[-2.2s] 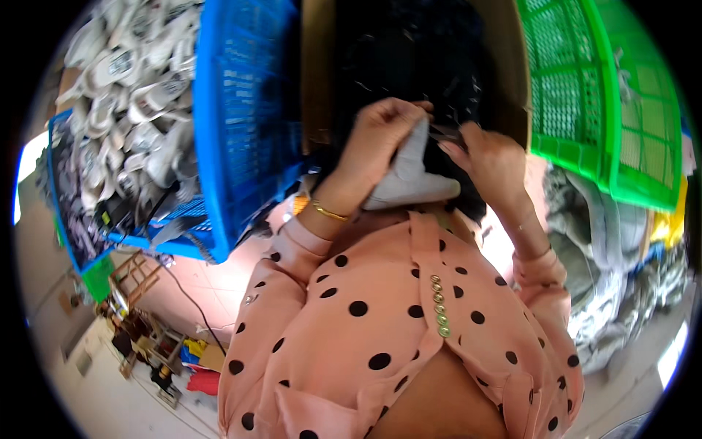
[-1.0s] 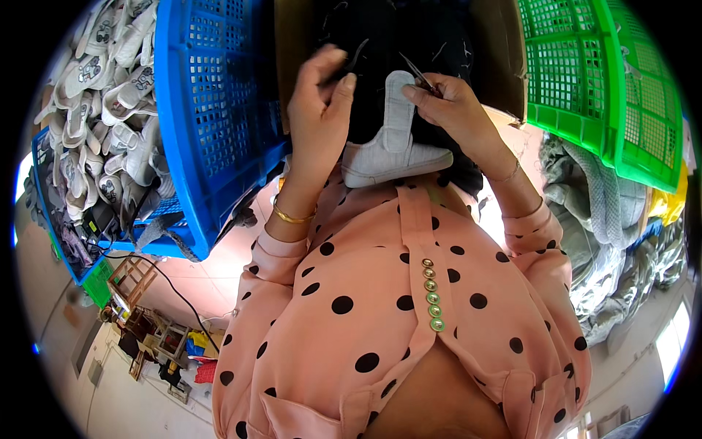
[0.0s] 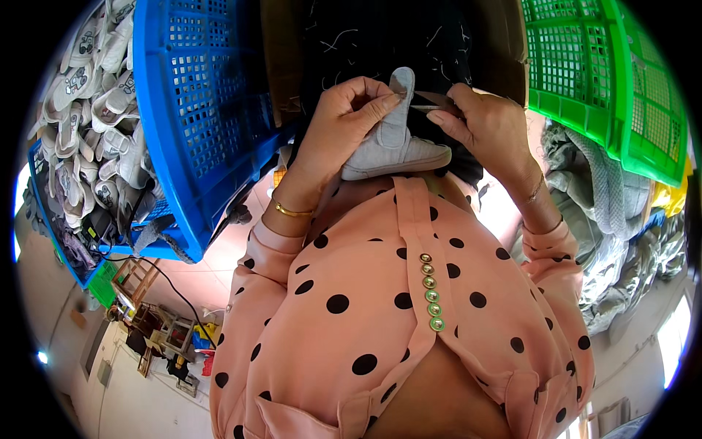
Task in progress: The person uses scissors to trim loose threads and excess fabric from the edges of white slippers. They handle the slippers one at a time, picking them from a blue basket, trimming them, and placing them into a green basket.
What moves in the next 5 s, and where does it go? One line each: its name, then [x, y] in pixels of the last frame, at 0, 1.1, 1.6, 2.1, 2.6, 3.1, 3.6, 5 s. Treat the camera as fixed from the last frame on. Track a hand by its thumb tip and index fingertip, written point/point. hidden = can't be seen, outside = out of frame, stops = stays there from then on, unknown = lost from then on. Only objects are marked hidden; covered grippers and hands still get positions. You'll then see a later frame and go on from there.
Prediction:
white slipper with strap and cartoon print: [395, 149] [396, 151] [397, 153] [402, 152] [399, 75] [415, 155] [415, 152] [410, 131]
small metal thread scissors: [439, 103] [436, 101] [437, 94] [438, 86] [486, 75] [478, 67] [456, 67] [433, 81]
left hand: [395, 99]/[396, 98] [389, 94]/[392, 98] [388, 98]/[390, 101] [393, 109]/[392, 108] [428, 138]/[434, 118] [418, 123]/[412, 108] [402, 116]/[400, 105] [385, 84]/[380, 80]
right hand: [430, 116]/[460, 108] [434, 120]/[472, 112] [434, 110]/[466, 99] [442, 75]/[469, 60] [433, 104]/[428, 79] [454, 90]/[435, 83] [433, 83]/[427, 92] [412, 88]/[448, 76]

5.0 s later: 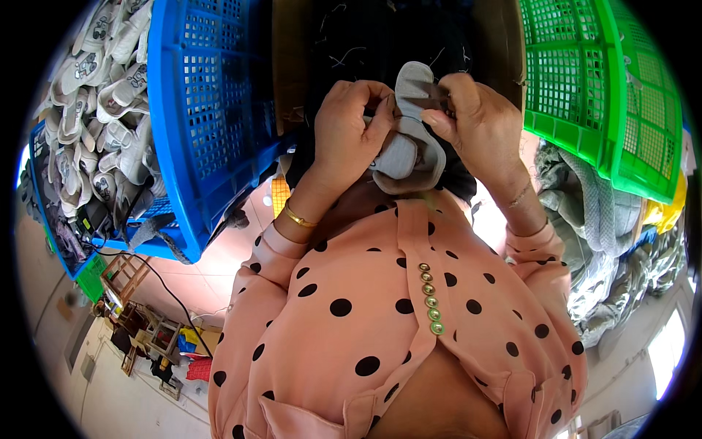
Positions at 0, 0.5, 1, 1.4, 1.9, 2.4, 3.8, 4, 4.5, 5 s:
white slipper with strap and cartoon print: [410, 148] [410, 148] [403, 146] [410, 150] [400, 163] [402, 166] [406, 170] [401, 168] [405, 168] [396, 157]
small metal thread scissors: [435, 101] [423, 96] [443, 59] [446, 65] [437, 111] [434, 115] [425, 111] [460, 84] [434, 88] [440, 98]
left hand: [389, 102]/[385, 98] [387, 109]/[384, 106] [323, 77]/[317, 54] [415, 99]/[404, 83] [390, 94]/[390, 105] [389, 102]/[390, 110] [389, 105]/[393, 116] [389, 110]/[394, 118] [388, 99]/[401, 107] [385, 90]/[391, 102]
right hand: [415, 107]/[449, 97] [422, 111]/[452, 103] [434, 75]/[442, 74] [425, 76]/[424, 93] [428, 126]/[467, 122] [430, 128]/[469, 124] [419, 106]/[443, 88] [423, 96]/[448, 75] [411, 103]/[410, 105] [419, 110]/[422, 102]

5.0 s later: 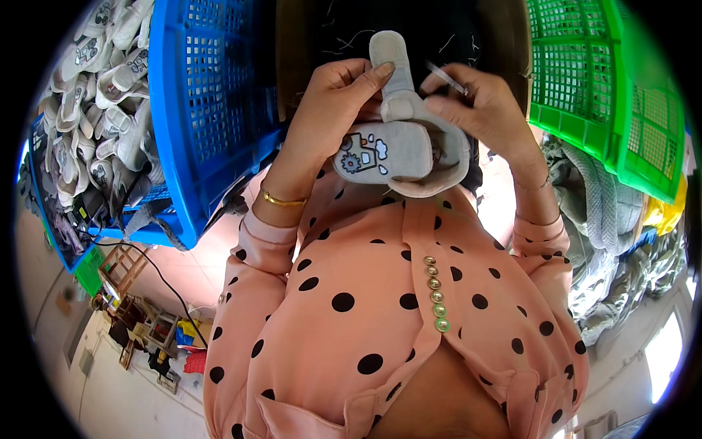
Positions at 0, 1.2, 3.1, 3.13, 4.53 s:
white slipper with strap and cartoon print: [404, 140] [398, 179] [407, 180] [406, 179] [399, 186]
small metal thread scissors: [450, 82] [414, 141] [450, 99] [462, 94] [427, 143]
left hand: [394, 70]/[400, 84] [398, 118]/[397, 123] [398, 130]/[401, 129] [396, 129]/[399, 130] [390, 133]/[397, 135]
right hand: [428, 93]/[431, 86] [415, 158]/[446, 141] [444, 116]/[452, 98] [453, 100]/[464, 84] [417, 151]/[446, 142]

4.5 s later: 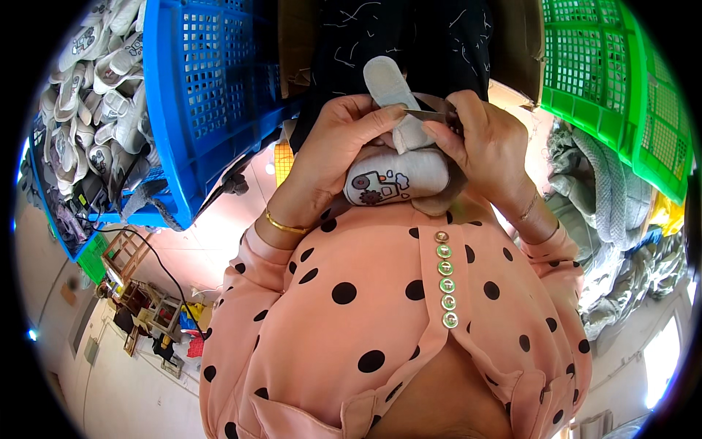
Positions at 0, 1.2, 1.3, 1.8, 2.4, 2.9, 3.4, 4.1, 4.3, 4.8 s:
white slipper with strap and cartoon print: [406, 162] [405, 137] [399, 121] [418, 101] [423, 99] [414, 100] [418, 102] [400, 89] [407, 82] [402, 81]
small metal thread scissors: [437, 116] [499, 103] [504, 110] [480, 93] [445, 132] [467, 84] [443, 72] [450, 109] [442, 103] [446, 99]
left hand: [396, 105]/[404, 109] [364, 79]/[375, 86] [341, 69]/[359, 74] [343, 88]/[342, 106] [429, 71]/[433, 54] [426, 53]/[427, 49] [429, 52]/[435, 42] [371, 72]/[381, 40] [396, 108]/[411, 80] [410, 133]/[408, 108]
right hand: [426, 125]/[457, 116] [473, 113]/[485, 94] [475, 118]/[484, 89] [461, 107]/[473, 77] [453, 124]/[452, 89] [460, 91]/[474, 91] [441, 82]/[468, 92] [422, 132]/[446, 104] [413, 113]/[442, 93] [432, 109]/[432, 105]

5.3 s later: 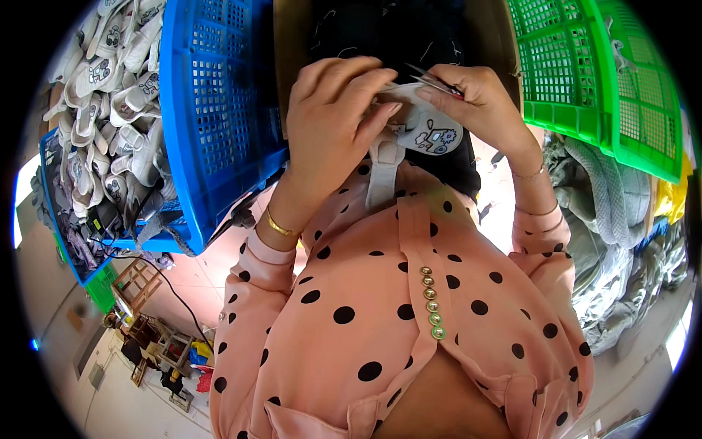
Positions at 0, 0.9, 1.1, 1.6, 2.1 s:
white slipper with strap and cartoon print: [411, 126] [367, 187] stops
small metal thread scissors: [439, 83] [405, 147] [413, 152] [398, 148] [396, 150]
left hand: [387, 97]/[390, 78] [369, 166]/[374, 162] [362, 162]/[367, 159] stops
right hand: [420, 93]/[429, 90] [391, 161]/[401, 144] [403, 168]/[426, 146] [396, 164]/[415, 144] [394, 166]/[411, 147]

